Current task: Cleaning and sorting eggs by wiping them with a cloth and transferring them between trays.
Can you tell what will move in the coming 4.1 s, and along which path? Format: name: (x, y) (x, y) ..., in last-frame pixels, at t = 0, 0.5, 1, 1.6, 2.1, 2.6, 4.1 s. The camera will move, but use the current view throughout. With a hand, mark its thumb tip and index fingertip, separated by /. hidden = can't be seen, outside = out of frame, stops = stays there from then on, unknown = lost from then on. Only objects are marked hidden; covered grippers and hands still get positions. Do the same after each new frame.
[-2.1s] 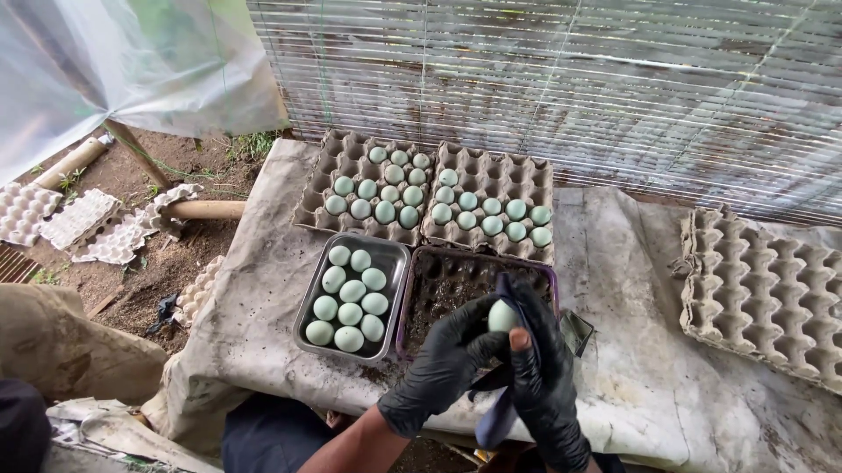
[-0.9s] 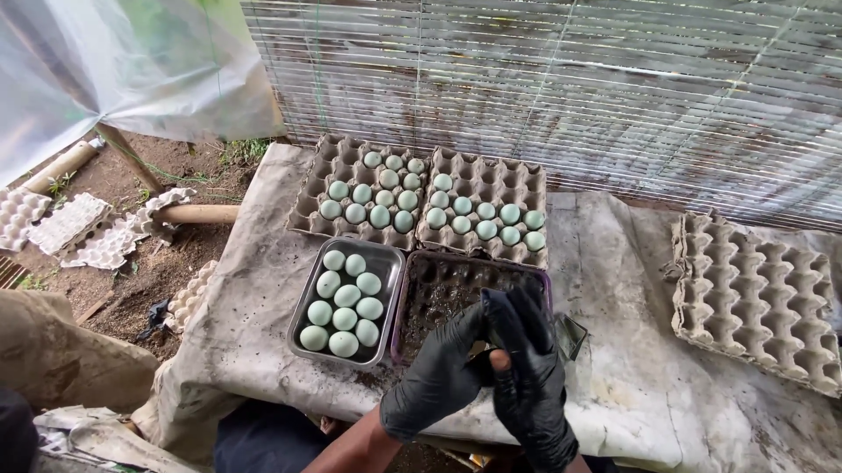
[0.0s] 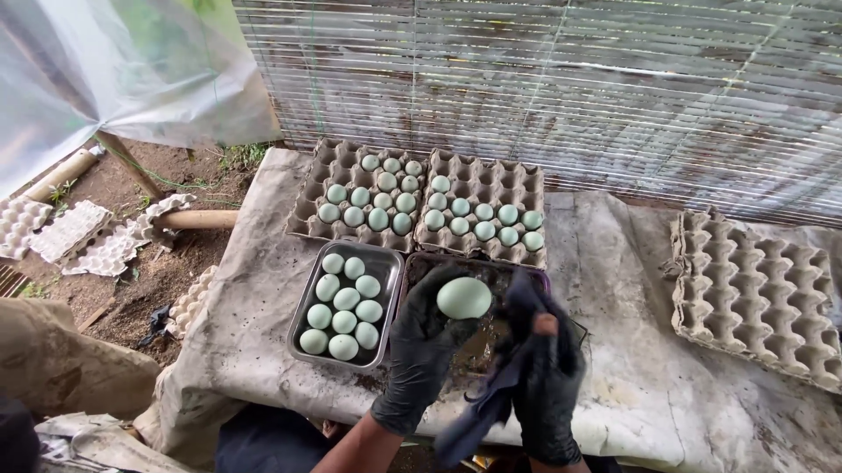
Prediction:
dark blue cloth: (507, 361) (491, 362) (501, 335) (498, 350) (488, 385) (529, 309) (535, 288)
pale green egg: (464, 298) (489, 316) (499, 320) (502, 325) (460, 279) (499, 304) (516, 329)
left hand: (475, 331)/(449, 269) (503, 342)/(477, 290) (503, 345)/(508, 301) (499, 358)/(511, 296) (460, 306)/(449, 255) (509, 334)/(498, 286) (510, 355)/(520, 301)
right hand: (545, 324)/(537, 295) (520, 328)/(511, 287) (513, 306)/(499, 271) (503, 299)/(492, 269) (504, 348)/(508, 317) (514, 336)/(518, 297) (543, 305)/(534, 269)

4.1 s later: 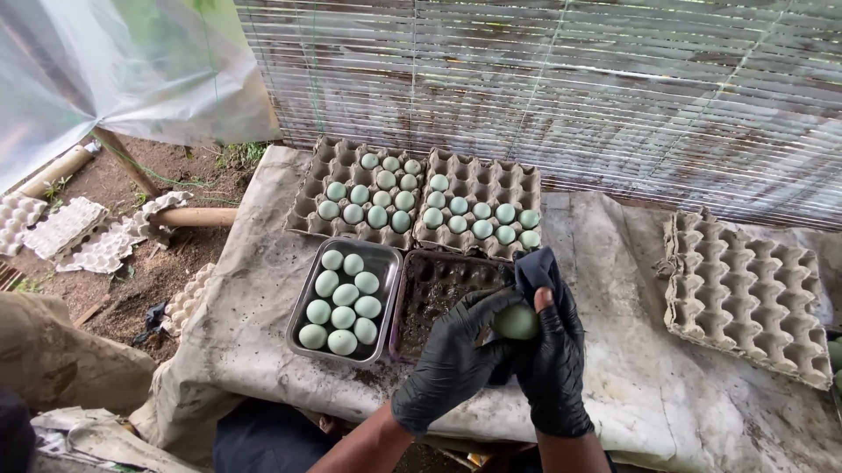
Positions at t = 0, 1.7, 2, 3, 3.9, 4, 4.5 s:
dark blue cloth: (534, 282) hidden hidden (586, 382) (559, 373) (551, 371) (513, 287)
pale green egg: (516, 322) (466, 175) (468, 176) (455, 184) stops
pale green egg: (353, 264) (353, 264) (353, 264) (353, 264) (391, 248) (437, 277) (495, 324)
left hand: (511, 347)/(520, 294) (464, 182)/(468, 170) (462, 182)/(467, 171) (345, 270)/(350, 255) (394, 251)/(385, 224) (433, 287)/(434, 244) (494, 360)/(492, 294)

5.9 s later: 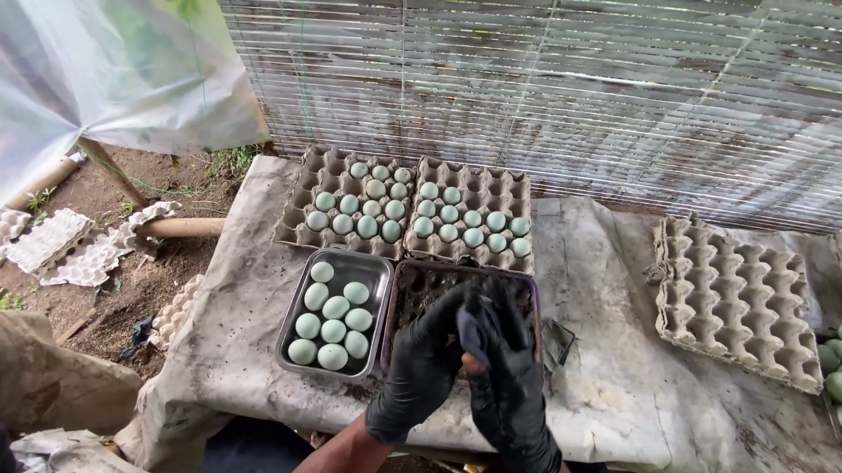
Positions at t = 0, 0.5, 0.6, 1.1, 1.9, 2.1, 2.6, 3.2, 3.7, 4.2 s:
dark blue cloth: (476, 328) (491, 349) (508, 334) (483, 317) (478, 308) (478, 312) (512, 314) (506, 329) (491, 313) (505, 288)
pale green egg: (467, 326) (477, 322) (470, 315) (477, 310) (473, 313) (481, 292) (482, 303) (481, 298) (479, 306) (502, 321)
left hand: (476, 349)/(473, 307) (487, 357)/(471, 296) (479, 344)/(465, 284) (492, 336)/(470, 282) (491, 340)/(479, 286) (476, 327)/(476, 281) (485, 332)/(483, 277) (487, 334)/(474, 279) (458, 310)/(473, 281) (484, 343)/(502, 287)
right hand: (473, 350)/(485, 293) (516, 286)/(505, 261) (527, 300)/(519, 263) (496, 341)/(486, 313) (490, 339)/(485, 306) (471, 339)/(466, 312) (508, 331)/(494, 299) (516, 341)/(504, 309) (490, 331)/(473, 298) (537, 305)/(517, 282)

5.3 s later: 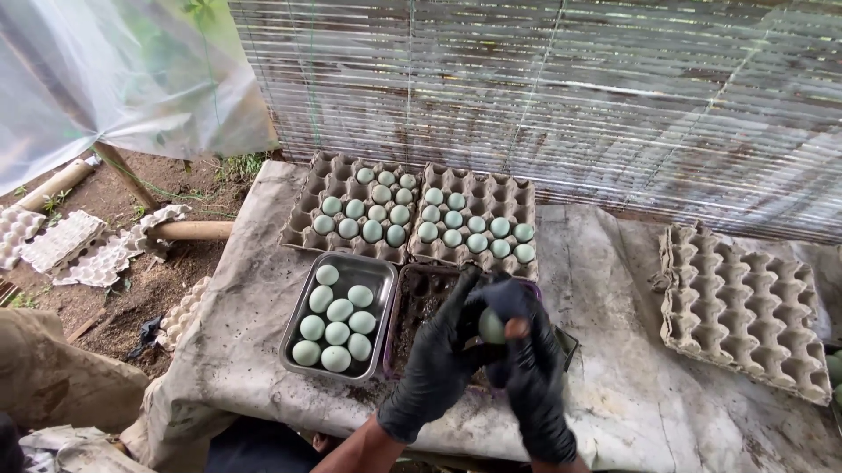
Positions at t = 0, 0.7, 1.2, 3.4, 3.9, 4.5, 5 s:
dark blue cloth: (507, 302) (484, 368) (600, 380) hidden hidden (596, 366) (487, 309)
pale green egg: (495, 325) (475, 268) (477, 195) (480, 202) stops
pale green egg: (360, 296) (360, 296) (360, 296) (360, 296) (366, 291) (441, 285) (521, 356)
left hand: (499, 352)/(469, 267) (471, 306)/(458, 261) (462, 220)/(456, 197) (364, 288)/(365, 277) (373, 301)/(365, 286) (449, 310)/(439, 262) (518, 375)/(525, 325)
right hand: (509, 321)/(494, 292) (520, 353)/(505, 336) (625, 374)/(621, 370) unknown

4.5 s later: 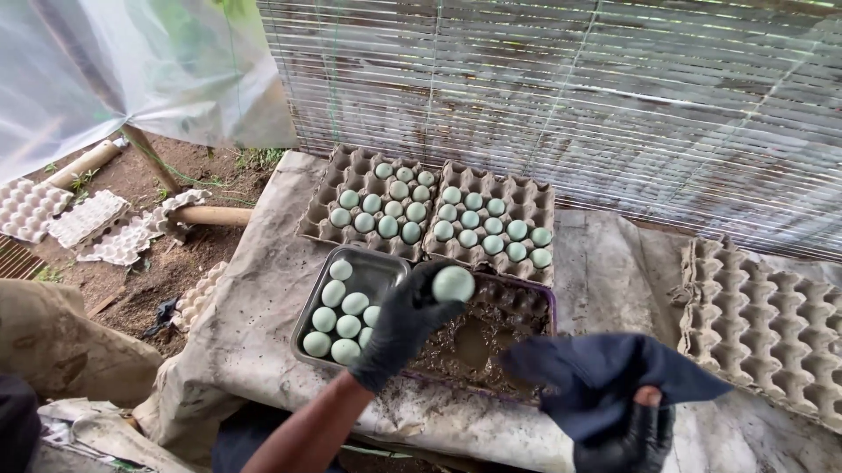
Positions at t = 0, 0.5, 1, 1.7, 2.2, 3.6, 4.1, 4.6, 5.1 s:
dark blue cloth: (608, 374) (499, 312) (498, 300) (505, 306) (532, 299) (526, 289) (505, 327) (538, 311) (513, 315)
pale green egg: (453, 285) (532, 362) (525, 345) (496, 317) (518, 323) (526, 332) (527, 328) (528, 324) (506, 332)
left hand: (459, 311)/(452, 262) (529, 381)/(539, 332) (519, 365)/(523, 309) (502, 327)/(510, 292) (522, 356)/(514, 293) (523, 350)/(530, 303) (515, 366)/(516, 302) (513, 349)/(509, 308) (508, 364)/(505, 301)
right hand: (627, 381)/(616, 351) (561, 314)/(531, 303) (548, 321)/(543, 291) (497, 341)/(503, 302) (547, 336)/(553, 303) (536, 320)/(543, 285) (491, 355)/(487, 323) (544, 345)/(544, 327) (527, 345)/(528, 308)

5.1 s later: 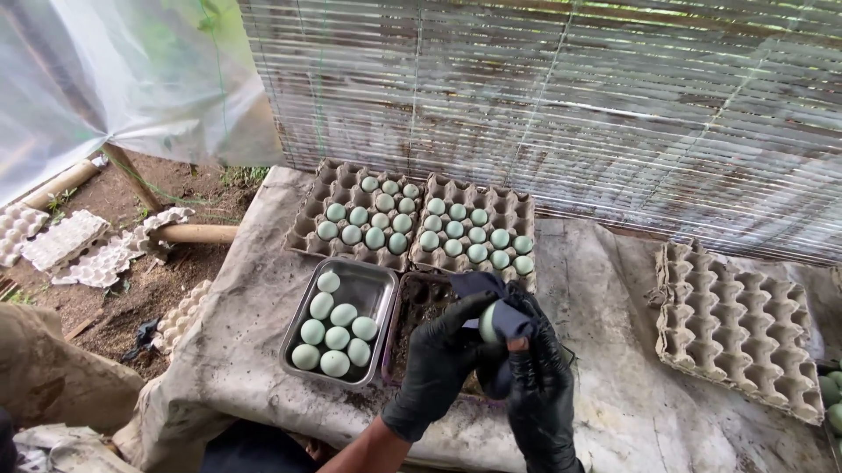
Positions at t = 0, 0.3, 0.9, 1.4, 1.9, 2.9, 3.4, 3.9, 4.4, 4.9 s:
dark blue cloth: (500, 309) (472, 284) (494, 305) (484, 298) (514, 306) (514, 307) (523, 307) (509, 304) (509, 322) (497, 294)
pale green egg: (493, 323) (488, 317) (476, 305) (489, 341) (482, 311) (495, 321) (499, 317) (501, 341) (488, 322) (477, 305)
left hand: (496, 355)/(492, 297) (495, 357)/(491, 314) (477, 345)/(464, 284) (493, 371)/(482, 312) (481, 346)/(473, 286) (497, 355)/(491, 290) (499, 349)/(498, 288) (503, 365)/(507, 310) (496, 346)/(495, 291) (487, 348)/(476, 284)
right hand: (513, 336)/(514, 302) (480, 330)/(487, 286) (491, 338)/(489, 330) (514, 308)/(498, 282) (524, 347)/(530, 304) (507, 325)/(512, 304) (521, 332)/(520, 311) (522, 313)/(508, 293) (497, 347)/(499, 316) (489, 337)/(487, 305)

